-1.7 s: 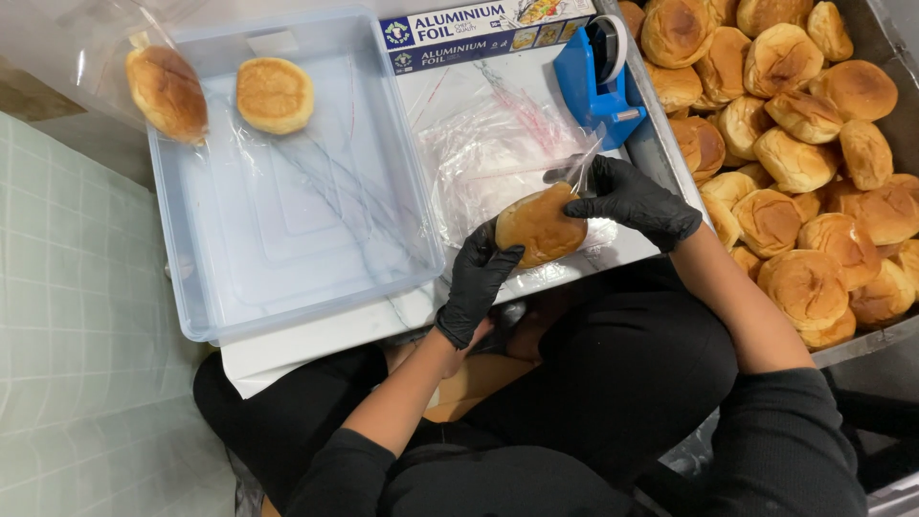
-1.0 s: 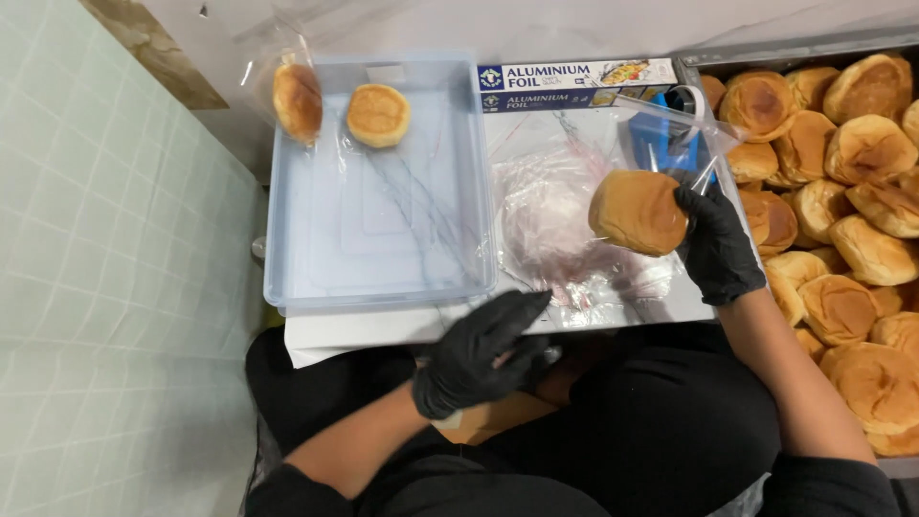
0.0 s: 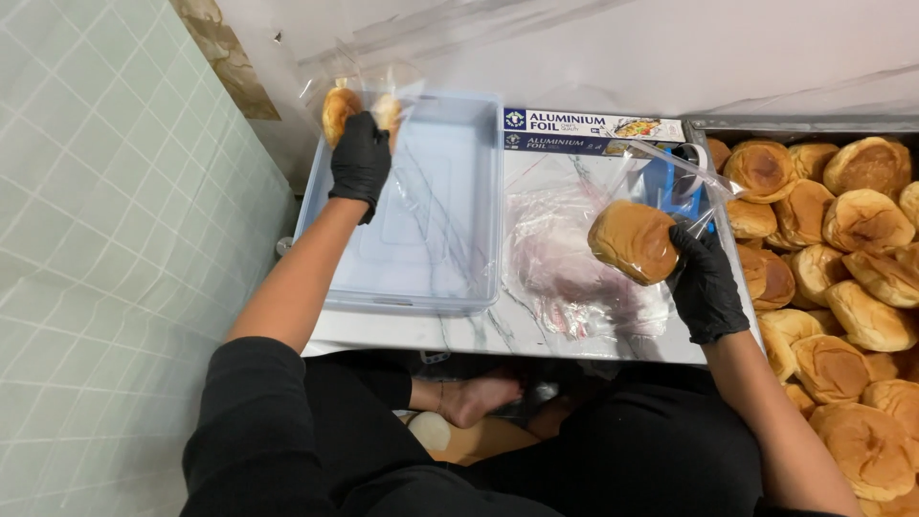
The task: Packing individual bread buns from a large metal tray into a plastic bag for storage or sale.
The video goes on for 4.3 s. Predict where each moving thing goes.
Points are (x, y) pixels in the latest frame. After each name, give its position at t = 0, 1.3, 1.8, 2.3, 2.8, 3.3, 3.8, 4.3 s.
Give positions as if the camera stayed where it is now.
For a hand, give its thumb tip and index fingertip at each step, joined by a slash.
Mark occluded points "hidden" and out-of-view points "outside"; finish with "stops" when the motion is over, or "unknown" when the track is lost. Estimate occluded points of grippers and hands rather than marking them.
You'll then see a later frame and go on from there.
bagged golden-brown bun: (633, 241) (421, 167) (398, 131) (393, 136) (392, 129) (383, 124) (380, 122) (387, 128)
bagged pale golden bun: (385, 118) (352, 130) (352, 130) (347, 124) (349, 117) (341, 111) (346, 112) (351, 129)
left hand: (384, 131)/(374, 133) (425, 166)/(411, 143) (409, 130)/(372, 121) (397, 139)/(363, 126) (372, 133)/(362, 135) (362, 125)/(355, 126) (339, 112)/(337, 105) (435, 183)/(442, 177)
right hand: (669, 226)/(672, 213) (419, 147)/(426, 129) (453, 129)/(457, 118) (419, 152)/(424, 152) (386, 156)/(406, 150) (392, 135)/(412, 129) (394, 134)/(408, 124) (517, 116)/(508, 102)

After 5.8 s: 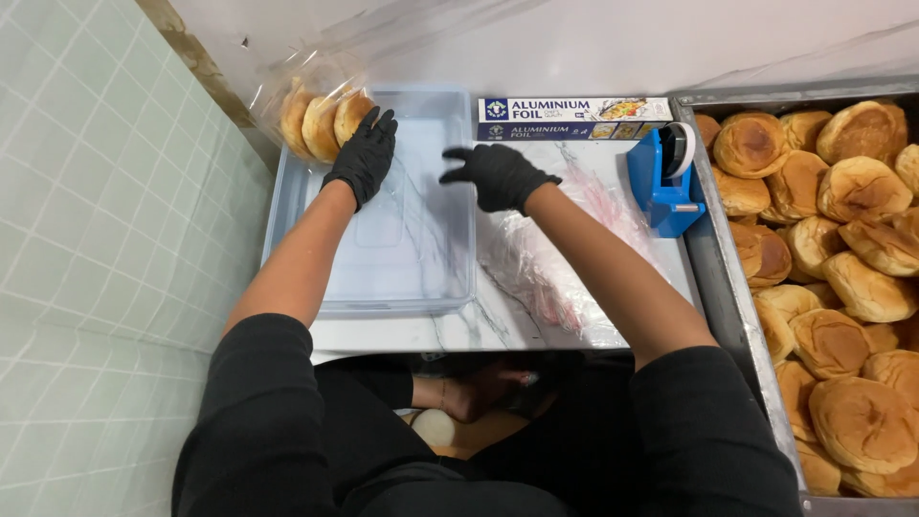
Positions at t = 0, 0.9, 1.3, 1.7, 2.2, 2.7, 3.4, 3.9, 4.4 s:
bagged golden-brown bun: (353, 118) (358, 113) (354, 104) (356, 106) (385, 116) stops
left hand: (375, 164)/(394, 139) (382, 164)/(394, 135) (386, 149)/(389, 116) (394, 153)/(394, 114) (418, 163)/(428, 135) (265, 153)/(276, 137) (306, 226)/(307, 208) (369, 278)/(371, 249) (545, 373)/(554, 351)
right hand: (490, 192)/(446, 184) (493, 204)/(482, 194) (505, 196)/(475, 193) (503, 196)/(475, 193) (496, 199)/(481, 195) (496, 198)/(483, 195) (507, 199)/(490, 195) (544, 131)/(516, 129) (570, 231)/(577, 212)

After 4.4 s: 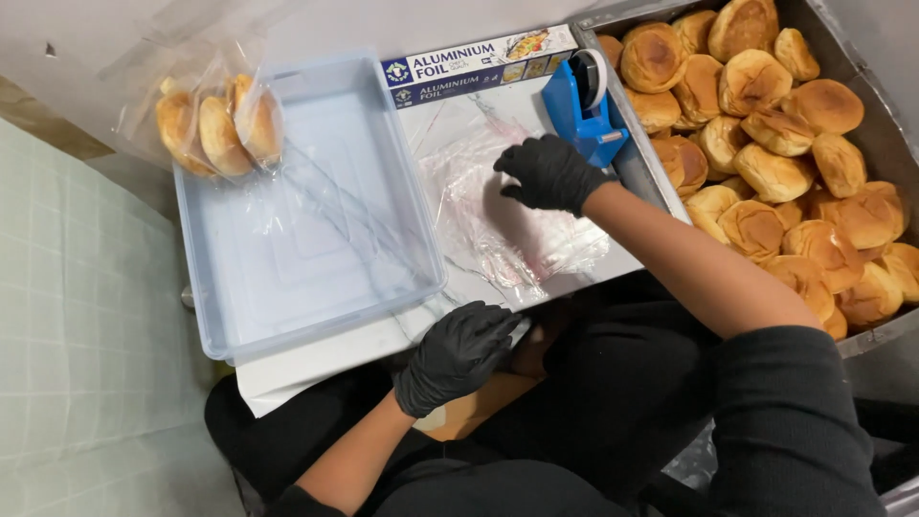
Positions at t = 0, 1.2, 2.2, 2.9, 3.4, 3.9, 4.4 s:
empty clear plastic bag: hidden (528, 219) (536, 223) (551, 226) (554, 225) (561, 243) (556, 241)
left hand: (515, 345)/(518, 321) (510, 237)/(497, 205) (498, 233)/(499, 197) (512, 242)/(510, 204) (509, 236)/(512, 205) (478, 229)/(503, 203) (504, 237)/(511, 215)
right hand: (500, 189)/(502, 168) (536, 177)/(531, 169) (523, 216)/(518, 223) (542, 181)/(547, 126) (536, 174)/(540, 158) (542, 196)/(540, 181) (547, 210)/(537, 198)

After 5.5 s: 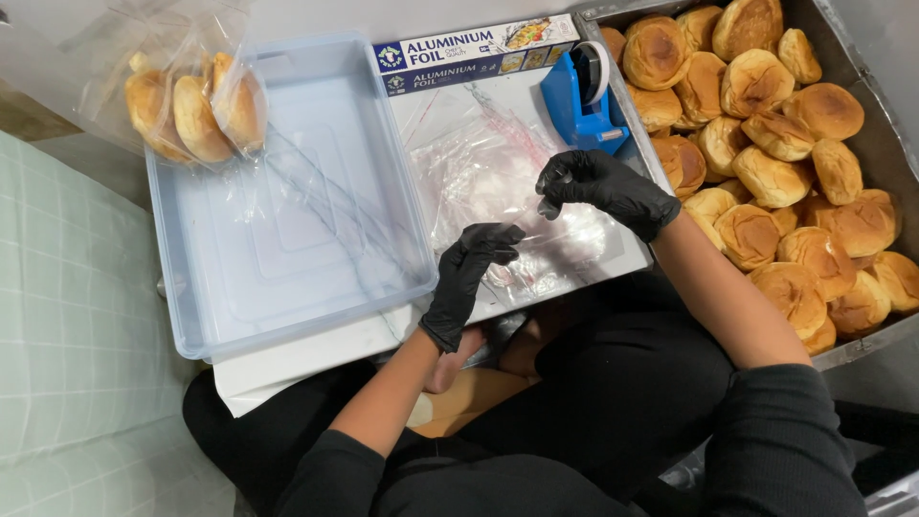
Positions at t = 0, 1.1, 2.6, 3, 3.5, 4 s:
left hand: (496, 231)/(505, 222) (493, 233)/(497, 235) (522, 251)/(522, 235) (526, 253)/(532, 255) (513, 243)/(507, 236) (519, 250)/(515, 222)
right hand: (535, 196)/(539, 200) (566, 237)/(539, 144) (553, 239)/(540, 218) (541, 221)/(542, 210) (543, 202)/(549, 197) (542, 195)/(549, 197)

